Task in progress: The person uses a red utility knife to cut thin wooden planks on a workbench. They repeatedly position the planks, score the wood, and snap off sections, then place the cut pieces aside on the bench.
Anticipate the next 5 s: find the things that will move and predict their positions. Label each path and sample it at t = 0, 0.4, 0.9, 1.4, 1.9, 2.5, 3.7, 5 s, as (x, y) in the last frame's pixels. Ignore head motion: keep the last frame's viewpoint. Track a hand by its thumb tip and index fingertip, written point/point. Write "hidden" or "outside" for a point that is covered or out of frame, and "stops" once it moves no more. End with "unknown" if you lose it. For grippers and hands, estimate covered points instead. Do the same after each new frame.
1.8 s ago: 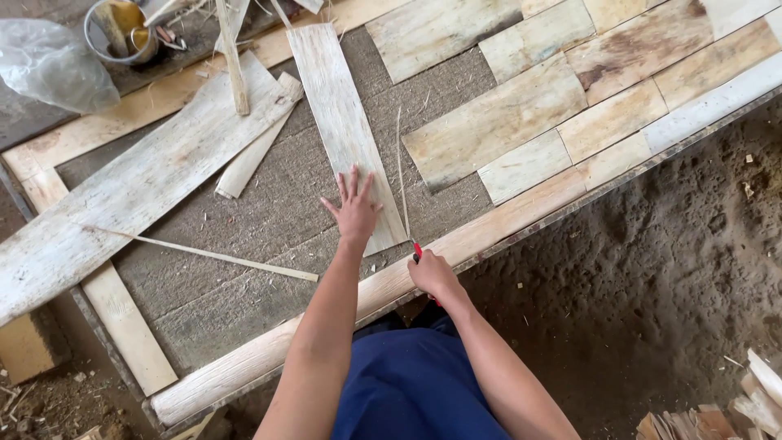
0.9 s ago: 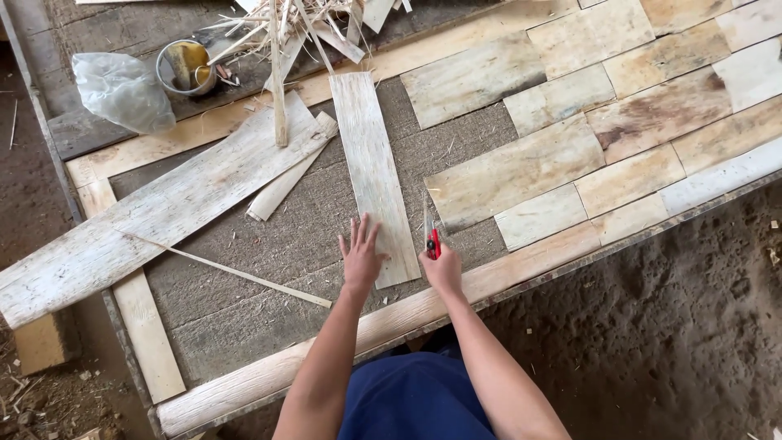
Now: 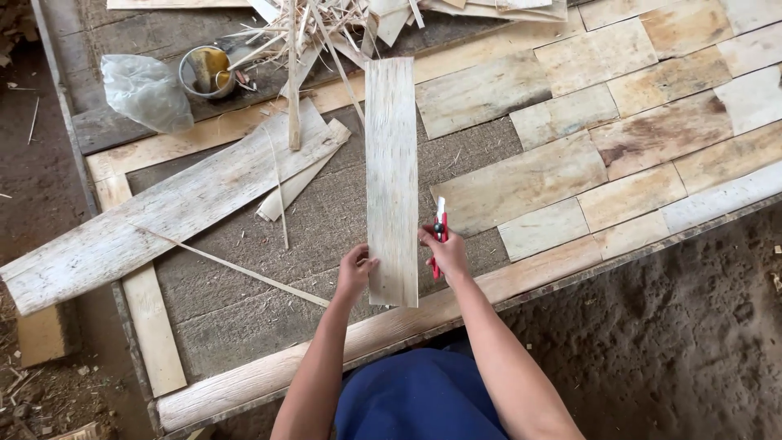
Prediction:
red utility knife: (440, 230) (431, 220) (430, 212) (426, 214) (434, 221) (425, 225) (430, 213) (410, 150)
narrow pale rectangular plank: (392, 183) (389, 175) (383, 165) (393, 178) (394, 212) (397, 199) stops
left hand: (377, 261)/(372, 247) (373, 266)/(370, 253) (379, 263)/(373, 257) (374, 245)/(350, 225) (380, 260)/(371, 244) (411, 267)/(392, 221) (381, 253)/(371, 230) (399, 212)/(401, 185)
right hand: (416, 233)/(425, 230) (411, 222)/(417, 223) (401, 216)/(411, 220) (409, 221)/(416, 218) (417, 232)/(421, 223) (403, 234)/(407, 228) (415, 220)/(417, 213) (400, 157)/(412, 164)

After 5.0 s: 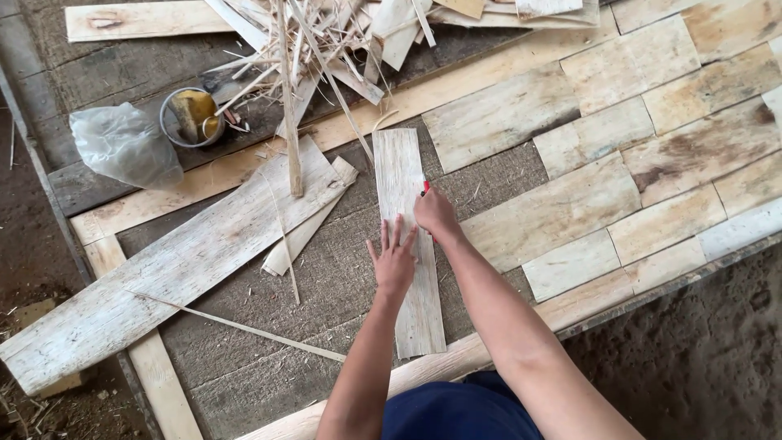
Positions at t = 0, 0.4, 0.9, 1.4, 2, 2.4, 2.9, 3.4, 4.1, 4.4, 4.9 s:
red utility knife: (425, 188) (428, 217) (433, 248) (435, 263) (442, 251) (433, 234) (432, 239) (435, 275) (449, 237) (438, 208) (432, 215)
narrow pale rectangular plank: (408, 242) (408, 242) (408, 241) (407, 243) (410, 221) (404, 214) stops
left hand: (416, 260)/(416, 228) (417, 261)/(416, 229) (416, 259)/(416, 226) (410, 265)/(404, 232) (394, 245)/(390, 231) (399, 239)/(394, 212) (414, 263)/(420, 234) stops
right hand: (415, 199)/(427, 201) (416, 229)/(427, 228) (418, 264)/(429, 264) (424, 277)/(434, 281) (433, 260)/(438, 265) (420, 244)/(430, 249) (423, 251)/(431, 254) (423, 289)/(432, 290) (438, 249)/(447, 253) (428, 217)/(438, 221) (421, 232)/(429, 233)

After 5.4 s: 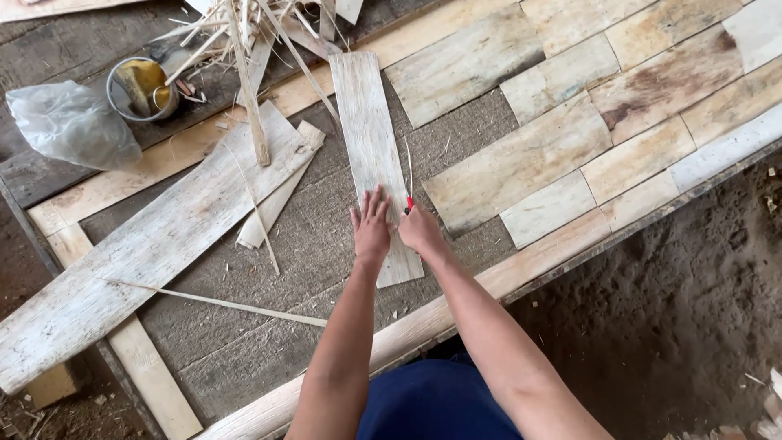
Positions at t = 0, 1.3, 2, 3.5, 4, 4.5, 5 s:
red utility knife: (409, 204) (417, 243) (424, 273) (433, 267) (425, 263) (424, 261) (442, 255)
narrow pale rectangular plank: (375, 169) (376, 167) (376, 160) (368, 191) (386, 192) (379, 197) (394, 194)
left hand: (395, 226)/(392, 197) (395, 252)/(400, 218) (405, 254)/(399, 220) (383, 280)/(374, 247) (374, 276)/(356, 260) (372, 283)/(357, 263) (348, 295)/(342, 267)
right hand: (397, 218)/(409, 217) (404, 261)/(414, 262) (420, 285)/(427, 285) (410, 269)/(418, 271) (407, 273)/(416, 268) (405, 274)/(415, 266) (417, 258)/(429, 259)

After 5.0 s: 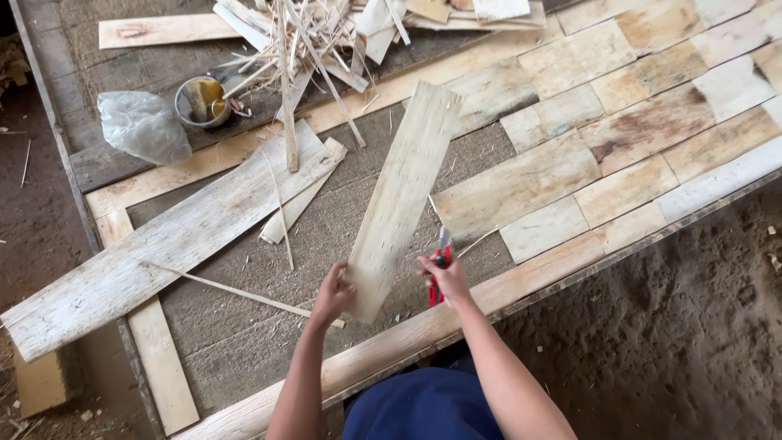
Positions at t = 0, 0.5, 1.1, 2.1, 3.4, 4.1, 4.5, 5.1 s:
red utility knife: (441, 258) (443, 195) (425, 180) (433, 251) (539, 159) (525, 126) stops
narrow pale rectangular plank: (401, 202) (322, 211) (331, 244) (395, 204) (427, 209) (424, 171) stops
short thin wood shaving: (434, 208) (430, 183) (417, 160) hidden hidden hidden hidden hidden
left hand: (353, 290)/(350, 264) (320, 289)/(330, 300) (346, 324)/(358, 328) (385, 294)/(390, 298) (336, 260)/(324, 269) (365, 219)/(328, 212) (365, 224)/(330, 216) (360, 223)/(328, 218)
right hand: (419, 259)/(429, 262) (435, 204)/(438, 207) (415, 192)/(419, 195) (436, 265)/(441, 265) (520, 159)/(522, 163) (517, 137)/(517, 136) stops

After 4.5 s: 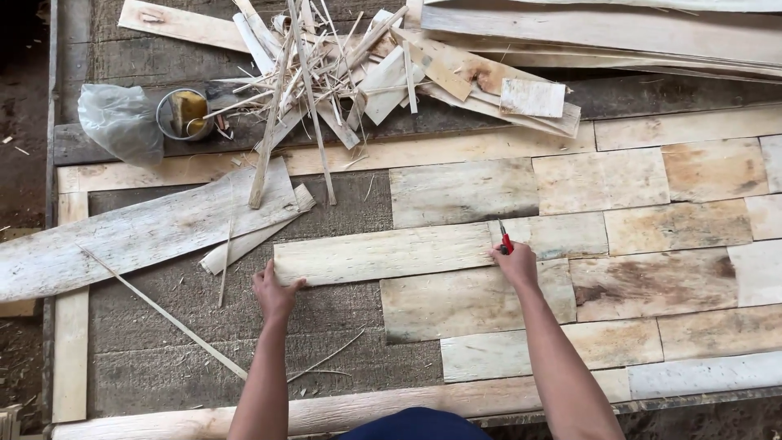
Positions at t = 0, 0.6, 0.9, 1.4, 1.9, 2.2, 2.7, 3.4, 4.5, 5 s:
red utility knife: (505, 242) (503, 244) (504, 244) (504, 244) (534, 267) (532, 276) (576, 297) (546, 277) (501, 256) (502, 264)
left hand: (305, 283)/(273, 263) (301, 279)/(273, 262) (300, 279)/(273, 261) (300, 279)/(273, 260) (367, 296)/(366, 286) (383, 307)/(379, 296) (381, 307)/(378, 293) (328, 288)/(314, 276) (303, 292)/(271, 277) (292, 291)/(270, 280)
right hand: (492, 252)/(494, 249) (491, 255)/(492, 253) (492, 254)/(493, 252) (490, 256)/(491, 253) (517, 271)/(520, 270) (513, 280)/(517, 279) (544, 305)/(577, 295) (524, 281)/(530, 280) (487, 265)/(489, 261) (484, 269)/(488, 265)

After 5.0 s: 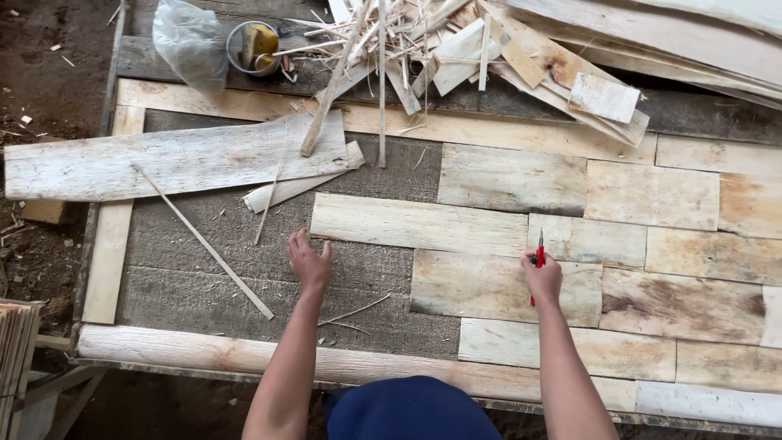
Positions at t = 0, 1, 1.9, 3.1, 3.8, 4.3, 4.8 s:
red utility knife: (539, 257) (430, 288) (304, 253) (353, 226) (366, 210) (379, 149) (350, 152)
long wide pale plank: (177, 161) (177, 161) (177, 161) (173, 161) (123, 203) (118, 251) (144, 266)
long thin tapered wood strip: (204, 242) (204, 242) (256, 198) hidden hidden hidden hidden
thin wood sliver: (270, 193) (237, 190) hidden hidden hidden hidden hidden
long straight narrow wood stick: (382, 83) (382, 83) (382, 83) (382, 83) (382, 83) (383, 55) (373, 54)
left hand: (327, 244)/(308, 229) (240, 228)/(239, 215) (274, 227)/(279, 227) (202, 186)/(210, 173) (115, 165)/(134, 151) (130, 213)/(155, 203) (151, 232)/(164, 233)
right hand: (520, 259)/(523, 256) (415, 285)/(416, 286) (276, 256)/(286, 251) (341, 233)/(349, 219) (350, 214)/(354, 218) (360, 155)/(381, 146) (338, 169)/(359, 154)

